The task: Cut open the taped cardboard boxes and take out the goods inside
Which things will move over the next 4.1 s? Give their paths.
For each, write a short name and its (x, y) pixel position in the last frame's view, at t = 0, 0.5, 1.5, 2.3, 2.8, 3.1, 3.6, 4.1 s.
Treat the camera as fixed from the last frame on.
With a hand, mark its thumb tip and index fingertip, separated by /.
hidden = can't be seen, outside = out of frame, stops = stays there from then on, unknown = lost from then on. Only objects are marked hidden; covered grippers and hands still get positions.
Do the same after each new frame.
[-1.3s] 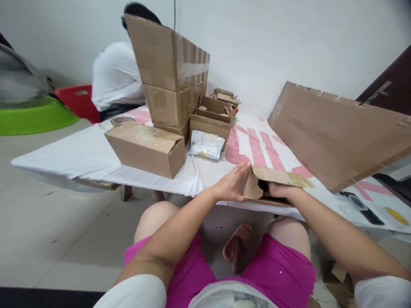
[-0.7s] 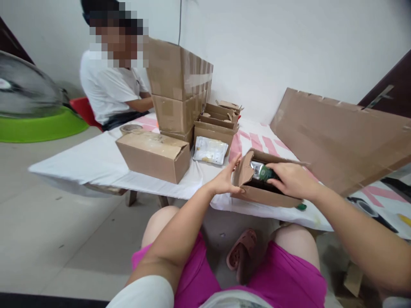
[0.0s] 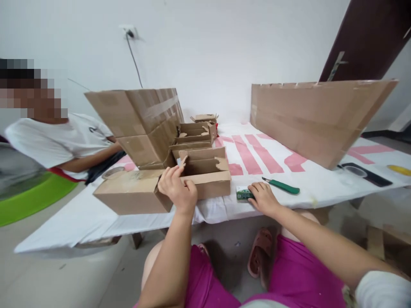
small open cardboard box: (202, 177) (199, 174) (199, 174) (196, 167) (195, 163) (195, 161) (194, 157) (194, 157)
green and silver packet: (245, 194) (244, 196) (250, 149) (237, 186) (238, 186) (238, 186) (240, 185) (235, 185)
left hand: (186, 180)/(183, 168) (222, 189)/(220, 190) (249, 155)/(244, 143) unknown
right hand: (249, 198)/(248, 189) (252, 201)/(249, 190) (256, 151)/(257, 142) (247, 189)/(247, 180) stops

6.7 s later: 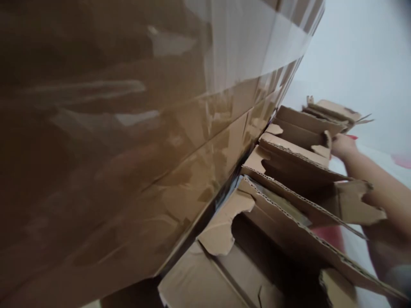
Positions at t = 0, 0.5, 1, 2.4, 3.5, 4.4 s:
red snack packet: (351, 138) (338, 142) (340, 148) stops
right hand: (319, 136)/(327, 144) (323, 154)/(339, 145) (362, 213)/(359, 207) unknown

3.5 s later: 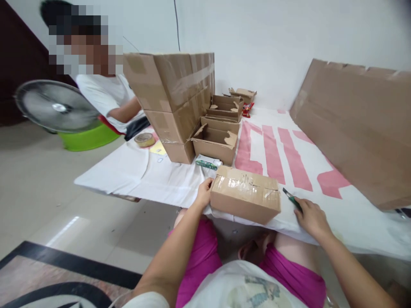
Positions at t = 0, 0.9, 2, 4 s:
green utility knife: (294, 201) (243, 183) (252, 187) hidden
right hand: (297, 207)/(296, 198) (257, 184)/(245, 177) (267, 191)/(246, 185) (272, 191)/(263, 184)

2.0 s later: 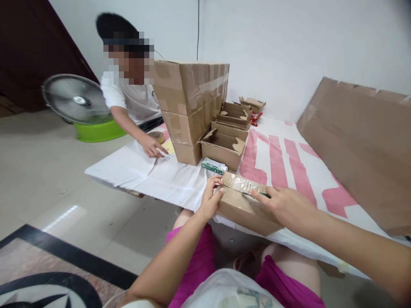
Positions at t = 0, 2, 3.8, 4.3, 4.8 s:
green utility knife: (258, 195) hidden hidden (295, 214) (295, 214)
right hand: (273, 201)/(252, 192) (275, 202)/(267, 193) (275, 203)/(271, 198) (299, 221)/(295, 209) (299, 234)/(297, 220)

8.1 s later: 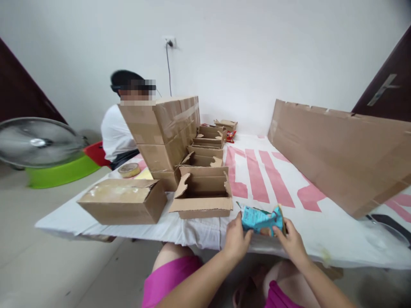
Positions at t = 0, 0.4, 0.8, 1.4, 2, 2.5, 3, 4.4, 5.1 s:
small taped cardboard box: (202, 193) (202, 193) (202, 193) (202, 193) (202, 193) (201, 186) (203, 175) (200, 161) (200, 161)
blue snack bag: (263, 221) (270, 177) (245, 227) (200, 223) (200, 220) (200, 215) (202, 199) (200, 177) (200, 177)
small taped cardboard box: (123, 201) (123, 201) (123, 201) (123, 201) (123, 201) (123, 201) (123, 201) (123, 201) (221, 217)
left hand: (249, 230)/(241, 210) (259, 187)/(252, 172) (233, 238)/(225, 221) (185, 224)/(178, 216) (201, 230)/(197, 213) (201, 225)/(198, 207) (204, 207)/(201, 191) (146, 183)/(136, 174) (200, 213)/(189, 201)
right hand: (275, 224)/(278, 218) (279, 180)/(282, 179) (255, 231)/(256, 223) (219, 227)/(222, 211) (221, 226)/(221, 213) (220, 225)/(220, 213) (223, 224)/(221, 215) (222, 223)/(221, 222) (256, 211)/(251, 204)

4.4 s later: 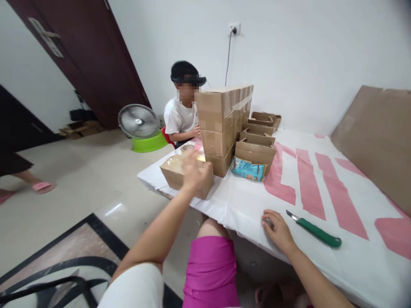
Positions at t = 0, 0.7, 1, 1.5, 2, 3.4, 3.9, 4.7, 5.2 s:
green utility knife: (315, 230) (315, 230) (315, 230) (326, 212) (280, 193) hidden (297, 205) (298, 202) (308, 208)
small taped cardboard box: (185, 175) (273, 217) (287, 223) (289, 223) (287, 225) (287, 222) stops
left hand: (205, 163)/(200, 154) (247, 204)/(237, 189) (259, 213)/(256, 201) (259, 216)/(257, 201) (258, 216)/(256, 201) (263, 220)/(257, 201) stops
right hand: (264, 221)/(262, 219) (310, 223)/(302, 213) (326, 240)/(326, 233) (351, 222)/(343, 225) (298, 202)/(297, 196) unknown

